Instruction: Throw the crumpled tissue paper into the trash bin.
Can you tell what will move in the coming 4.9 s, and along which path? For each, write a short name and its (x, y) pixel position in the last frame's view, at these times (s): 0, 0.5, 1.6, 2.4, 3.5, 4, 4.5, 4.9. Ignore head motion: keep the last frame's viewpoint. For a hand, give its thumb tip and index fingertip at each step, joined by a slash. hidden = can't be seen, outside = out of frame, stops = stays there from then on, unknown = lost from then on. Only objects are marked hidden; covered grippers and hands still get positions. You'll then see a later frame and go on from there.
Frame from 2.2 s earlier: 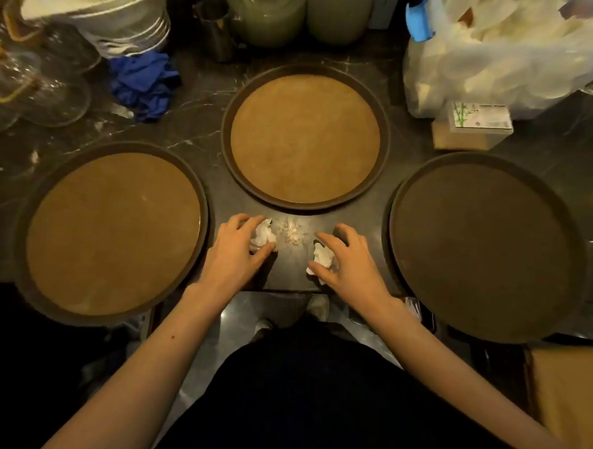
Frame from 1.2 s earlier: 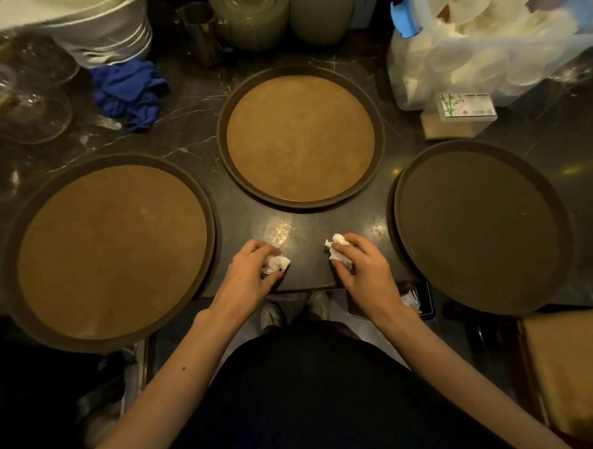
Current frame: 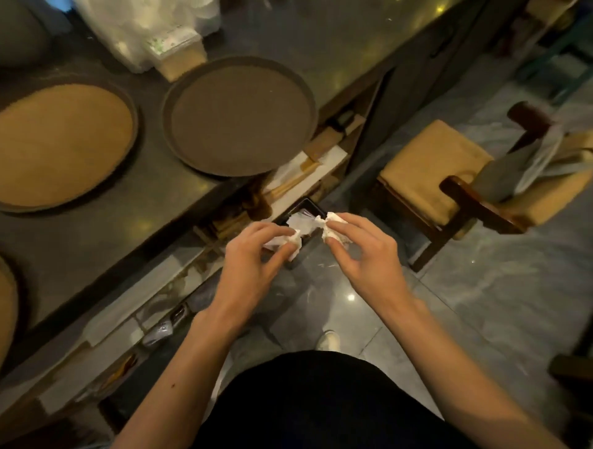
crumpled white tissue: (287, 243) (415, 248) (386, 208) (340, 207) hidden hidden hidden hidden
crumpled white tissue: (333, 228) (464, 251) (426, 206) (362, 200) (313, 222) (308, 224) hidden hidden
left hand: (292, 244)/(295, 229) (421, 248)/(425, 234) (392, 206)/(388, 197) (337, 205)/(339, 204) unknown
right hand: (330, 241)/(328, 222) (454, 263)/(458, 245) (422, 214)/(420, 202) (360, 202)/(358, 195) (313, 223)/(315, 220) (313, 225)/(313, 221) (322, 226)/(319, 225) (335, 218)/(332, 218)

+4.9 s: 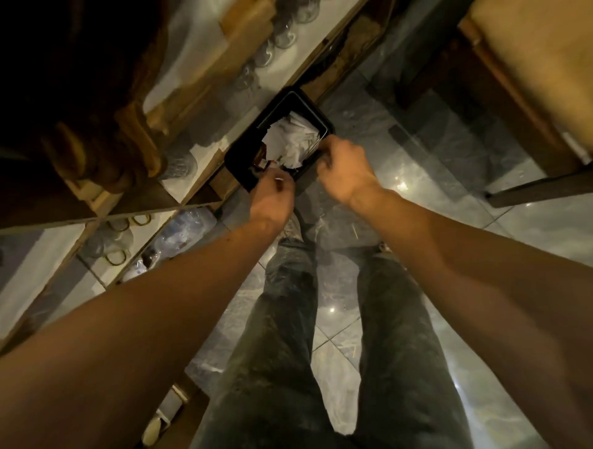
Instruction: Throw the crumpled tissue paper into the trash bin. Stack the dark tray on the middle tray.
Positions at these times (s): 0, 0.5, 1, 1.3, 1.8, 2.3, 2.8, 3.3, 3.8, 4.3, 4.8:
left hand: (286, 179)/(288, 180) (301, 248)/(286, 218) unknown
right hand: (324, 159)/(321, 153) (361, 213)/(347, 159) unknown

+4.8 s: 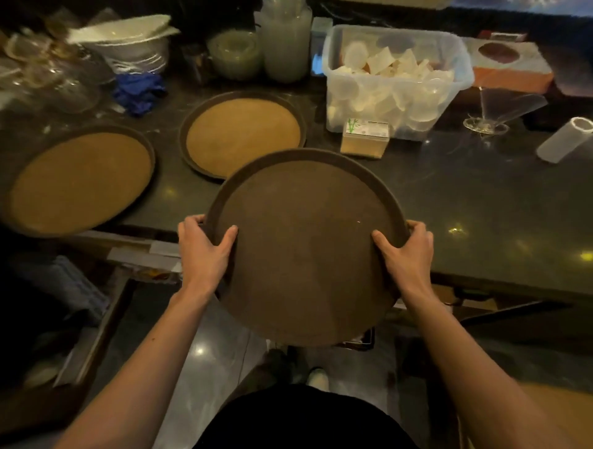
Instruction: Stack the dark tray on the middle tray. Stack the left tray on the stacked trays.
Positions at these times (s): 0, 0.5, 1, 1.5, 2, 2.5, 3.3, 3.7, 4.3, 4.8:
dark brown round tray: (306, 246) (206, 255) (143, 224) (198, 183) (235, 155) (240, 144) (243, 143) (242, 139) stops
left hand: (229, 224)/(201, 218) (116, 242)/(86, 240) (55, 207)/(28, 204) (129, 162)/(106, 159) (178, 135)/(159, 129) (193, 128)/(178, 123) (197, 127)/(182, 119) (195, 135)/(178, 119) (183, 144)/(176, 137) (72, 179)/(66, 169)
right hand: (372, 230)/(398, 222) (277, 222)/(306, 209) (216, 197)/(251, 187) (256, 163)/(285, 160) (283, 140)/(308, 138) (285, 131)/(306, 130) (288, 129)/(310, 128) (286, 139)/(309, 129) (260, 147)/(272, 136) (129, 167)/(141, 146)

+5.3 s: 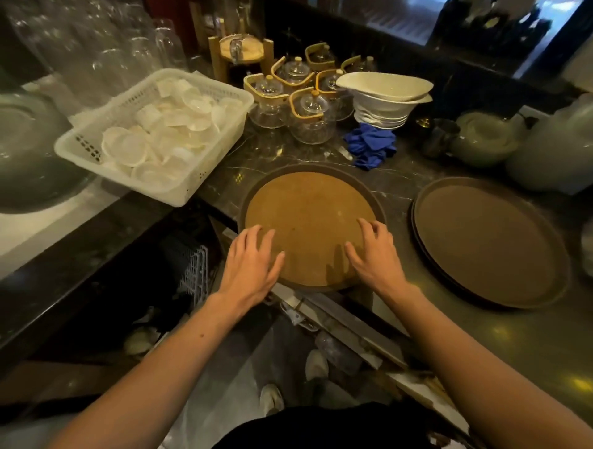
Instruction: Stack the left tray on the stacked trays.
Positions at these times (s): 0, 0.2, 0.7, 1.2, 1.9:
round tray with tan-brown liner: (312, 227) (312, 227) (312, 227) (313, 232) (329, 247)
left hand: (281, 253)/(269, 232) (272, 245)/(260, 227) (272, 234)/(257, 216) (277, 223)/(243, 196) (300, 223)/(273, 191)
right hand: (346, 242)/(361, 218) (349, 230)/(364, 208) (358, 218)/(376, 199) (356, 219)/(381, 204) (388, 243)/(429, 235)

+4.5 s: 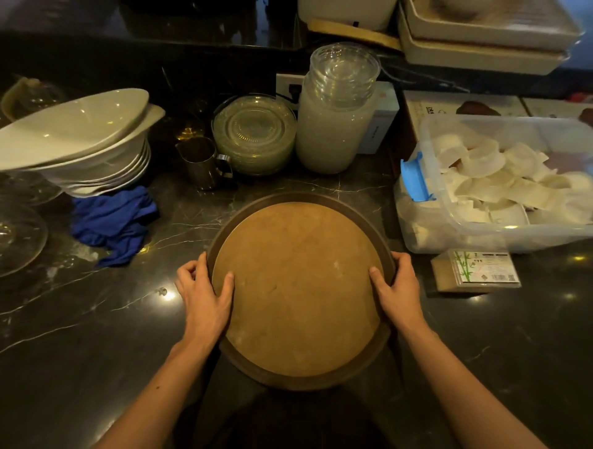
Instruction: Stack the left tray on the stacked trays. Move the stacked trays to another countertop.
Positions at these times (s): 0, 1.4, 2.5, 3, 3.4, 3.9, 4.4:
round tray with tan-brown liner: (300, 290) (296, 321) outside hidden hidden hidden hidden
left hand: (233, 274)/(204, 252) (223, 304)/(194, 308) outside unknown
right hand: (371, 269)/(386, 254) (376, 304)/(394, 309) outside/(84, 415) unknown

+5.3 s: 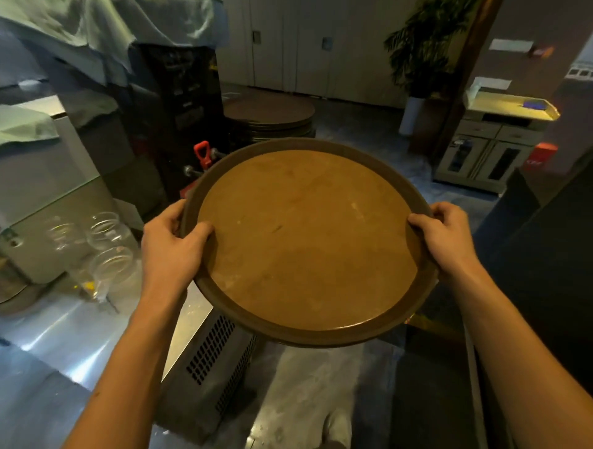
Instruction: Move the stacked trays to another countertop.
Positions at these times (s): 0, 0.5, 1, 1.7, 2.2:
round tray with tan-brown liner: (309, 241) (340, 163) (323, 131) (286, 109) (281, 110)
left hand: (213, 218)/(208, 194) (278, 149)/(270, 136) (271, 118)/(274, 108) (261, 98)/(249, 105) (258, 103)/(242, 104)
right hand: (409, 211)/(415, 218) (396, 140)/(402, 147) (364, 115)/(368, 121) (306, 95)/(310, 96) (295, 99)/(298, 97)

